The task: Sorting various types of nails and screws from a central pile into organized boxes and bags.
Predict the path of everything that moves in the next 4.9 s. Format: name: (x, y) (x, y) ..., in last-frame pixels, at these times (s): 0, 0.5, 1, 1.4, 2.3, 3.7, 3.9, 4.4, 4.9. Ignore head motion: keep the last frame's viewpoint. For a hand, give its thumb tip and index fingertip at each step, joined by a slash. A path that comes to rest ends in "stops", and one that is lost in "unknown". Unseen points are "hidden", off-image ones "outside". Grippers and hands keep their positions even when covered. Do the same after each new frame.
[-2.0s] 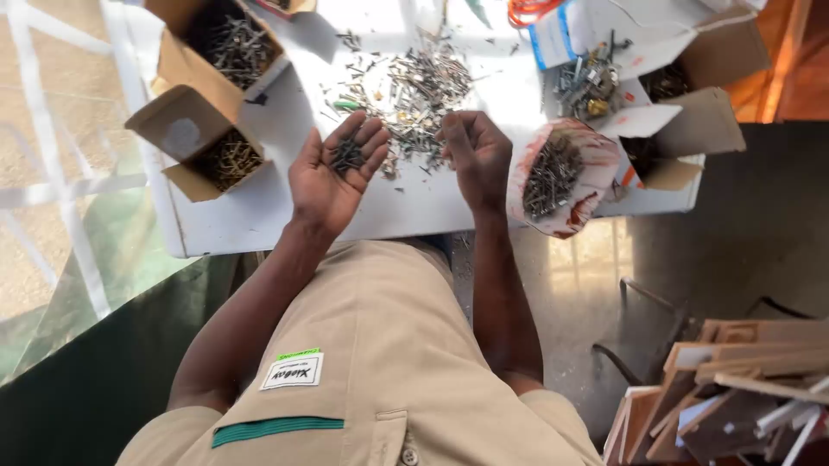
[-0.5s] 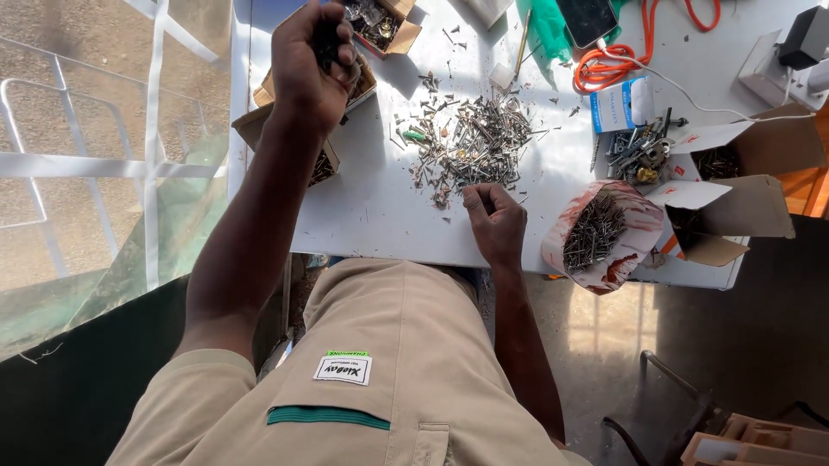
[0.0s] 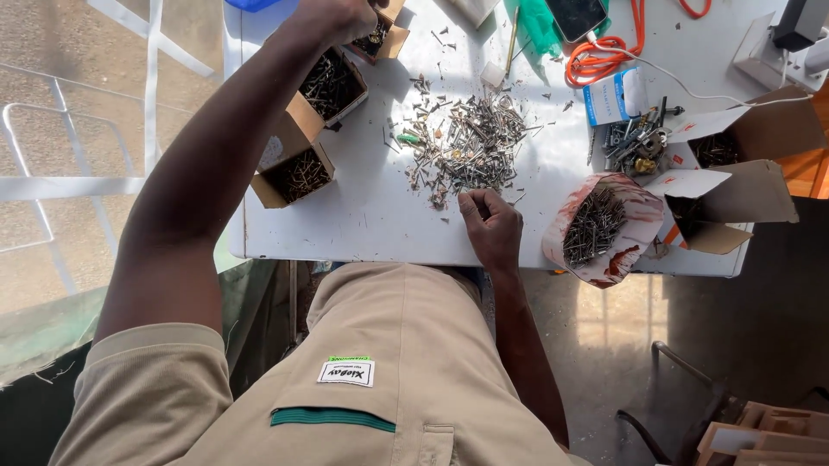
handful of small silver screws: hidden hidden hidden hidden hidden (399, 164) (416, 165) (403, 181) (395, 177)
left hand: (369, 37)/(378, 16) (358, 33)/(384, 21) (417, 97)/(430, 84) (430, 202)/(438, 198) (421, 114)/(424, 119) (403, 155)/(421, 143) (410, 151)/(431, 145) (394, 151)/(421, 153) (388, 149)/(413, 158)
right hand: (464, 192)/(464, 203) (462, 196)/(464, 204) (476, 162)/(480, 166) (451, 59)/(442, 23) (509, 137)/(502, 137) (488, 136)/(475, 141) (476, 145)/(453, 146) (464, 154)/(419, 152) (456, 147)/(400, 133)

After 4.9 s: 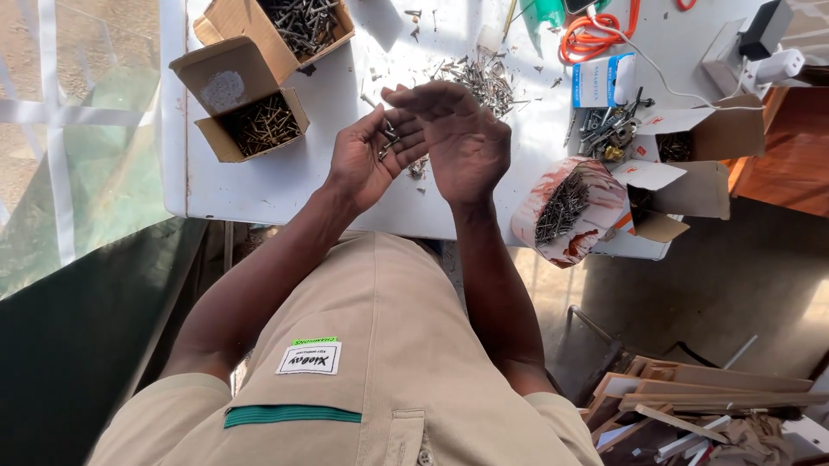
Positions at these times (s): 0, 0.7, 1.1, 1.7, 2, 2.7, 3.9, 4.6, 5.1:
handful of small silver screws: (387, 137) (343, 151) (357, 140) (339, 164) (332, 159) (344, 160) (348, 157) (347, 159) (360, 164)
left hand: (382, 103)/(410, 118) (347, 129)/(365, 113) (356, 113)/(381, 107) (341, 150)/(358, 129) (323, 139)/(349, 129) (340, 139)/(365, 136) (348, 136)/(374, 130) (347, 137)/(375, 132) (363, 134)/(390, 136)
right hand: (484, 116)/(422, 90) (425, 40)/(428, 45) (408, 109)/(405, 103) (387, 96)/(393, 96) (398, 142)/(402, 125) (465, 105)/(460, 98) (415, 108)/(423, 104) (424, 107)/(422, 114) (468, 103)/(457, 104)

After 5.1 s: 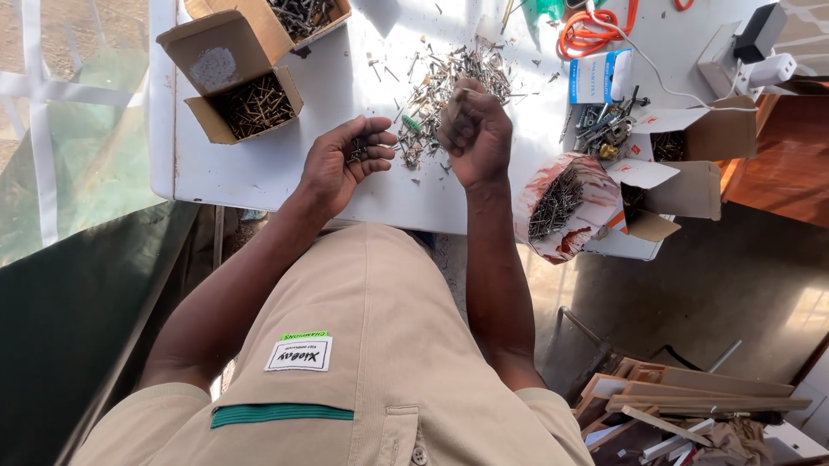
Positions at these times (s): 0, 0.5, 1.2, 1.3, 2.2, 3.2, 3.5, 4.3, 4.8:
handful of small silver screws: (356, 150) hidden hidden hidden hidden hidden hidden (348, 143) (374, 142)
small brass-colored screw: hidden hidden (451, 129) (450, 128) (473, 145) (466, 139) (448, 135) (376, 115) hidden
left hand: (361, 120)/(387, 123) (424, 111)/(415, 112) (441, 130)/(436, 127) (449, 132)/(444, 130) (475, 151)/(460, 152) (458, 130)/(455, 139) (456, 137)/(454, 138) (334, 114)/(374, 100) (363, 111)/(400, 109)
right hand: (468, 90)/(457, 91) (474, 126)/(463, 130) (469, 125)/(445, 128) (465, 125)/(440, 129) (494, 135)/(470, 151) (502, 148)/(472, 131) (459, 137)/(435, 141) (384, 126)/(383, 109) (590, 143)/(585, 132)

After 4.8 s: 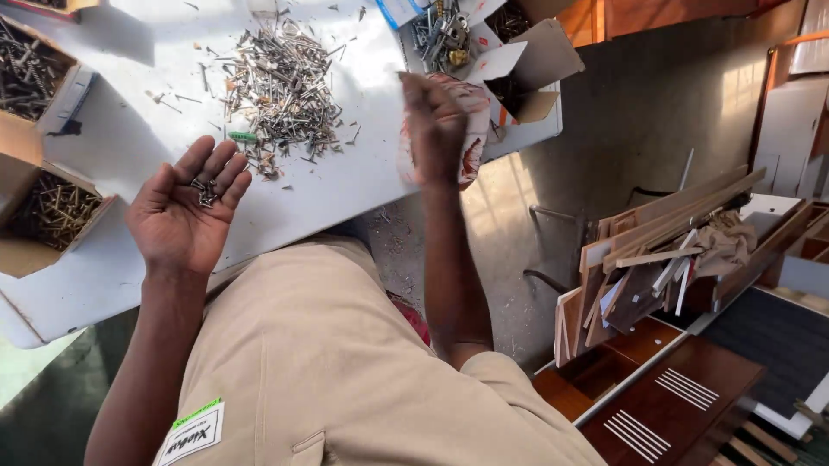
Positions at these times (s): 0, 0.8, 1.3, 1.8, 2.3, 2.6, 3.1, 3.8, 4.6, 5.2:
handful of small silver screws: (205, 190) (236, 191) (209, 196) (191, 217) (202, 199) (197, 205) (215, 209) (207, 210) stops
few thin silver nails: hidden (411, 96) (232, 117) hidden hidden hidden hidden hidden hidden hidden
left hand: (169, 168)/(212, 143) (190, 162)/(244, 140) (147, 166)/(215, 135) (193, 190)/(179, 196) (197, 195)/(200, 161) (180, 191)/(197, 174) (199, 191)/(228, 160) (186, 191)/(216, 160) stops
right hand: (410, 84)/(404, 75) (489, 82)/(411, 49) (295, 52)/(199, 64) (73, 168)/(41, 152) (293, 149)/(284, 131) (276, 130)/(265, 108) (279, 115)/(281, 117) (332, 109)/(321, 97) (301, 123)/(302, 125) (290, 134)/(289, 129)

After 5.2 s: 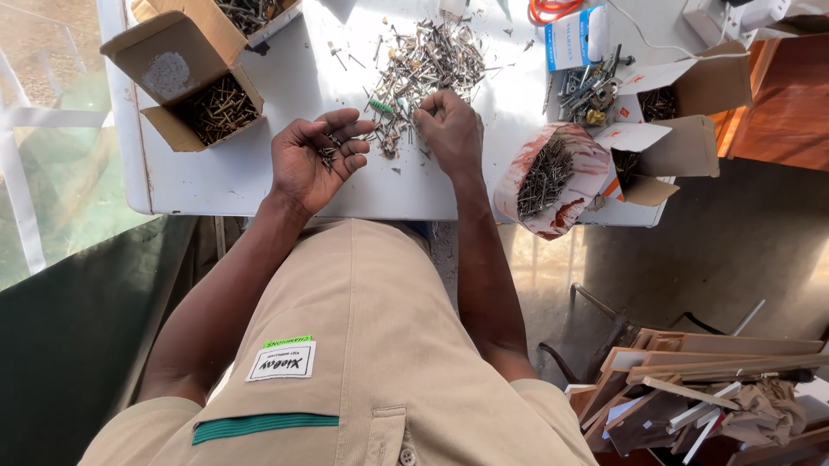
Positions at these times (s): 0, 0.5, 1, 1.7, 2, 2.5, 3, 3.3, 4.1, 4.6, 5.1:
left hand: (317, 128)/(354, 113) (320, 129)/(357, 115) (316, 128)/(354, 114) (302, 113)/(346, 93) (294, 111)/(338, 93) (305, 110)/(348, 97) (296, 109)/(338, 94) (293, 111)/(334, 95) (299, 114)/(338, 102) (347, 114)/(364, 108) (348, 140)/(365, 96)
right hand: (420, 116)/(422, 111) (415, 113)/(423, 119) (410, 111)/(412, 109) (386, 130)/(386, 132) (413, 122)/(414, 122) (401, 174)/(410, 174) (386, 170)/(392, 165) (380, 166)/(383, 168) (392, 152)/(395, 150) (619, 88)/(625, 92) (474, 154)/(475, 150)

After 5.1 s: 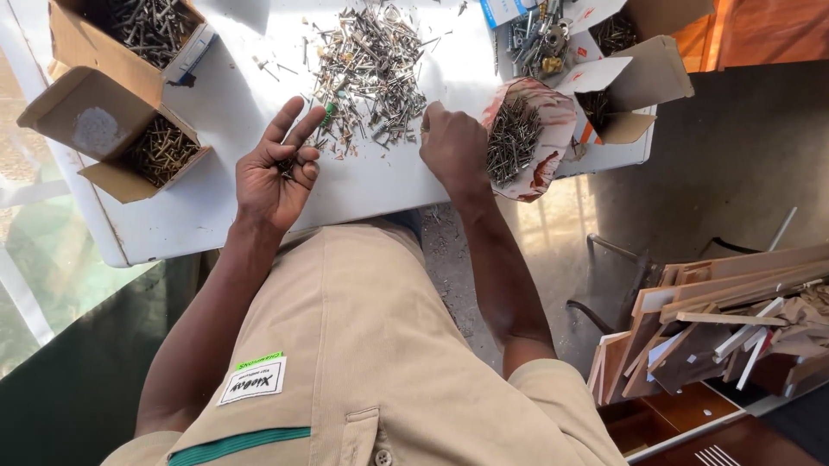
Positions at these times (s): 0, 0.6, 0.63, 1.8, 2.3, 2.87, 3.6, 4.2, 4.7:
left hand: (291, 152)/(297, 104) (293, 153)/(305, 115) (293, 153)/(305, 115) (288, 127)/(316, 129) (290, 127)/(318, 132) (280, 126)/(324, 125) (312, 125)/(330, 130) (281, 117)/(290, 151) (285, 118)/(295, 150)
right hand: (428, 134)/(428, 130) (433, 128)/(433, 122) (433, 128)/(435, 121) (407, 145)/(410, 140) (437, 131)/(430, 131) (414, 140)/(415, 140) (284, 192)/(286, 190) (373, 139)/(393, 135) (390, 140)/(390, 140)

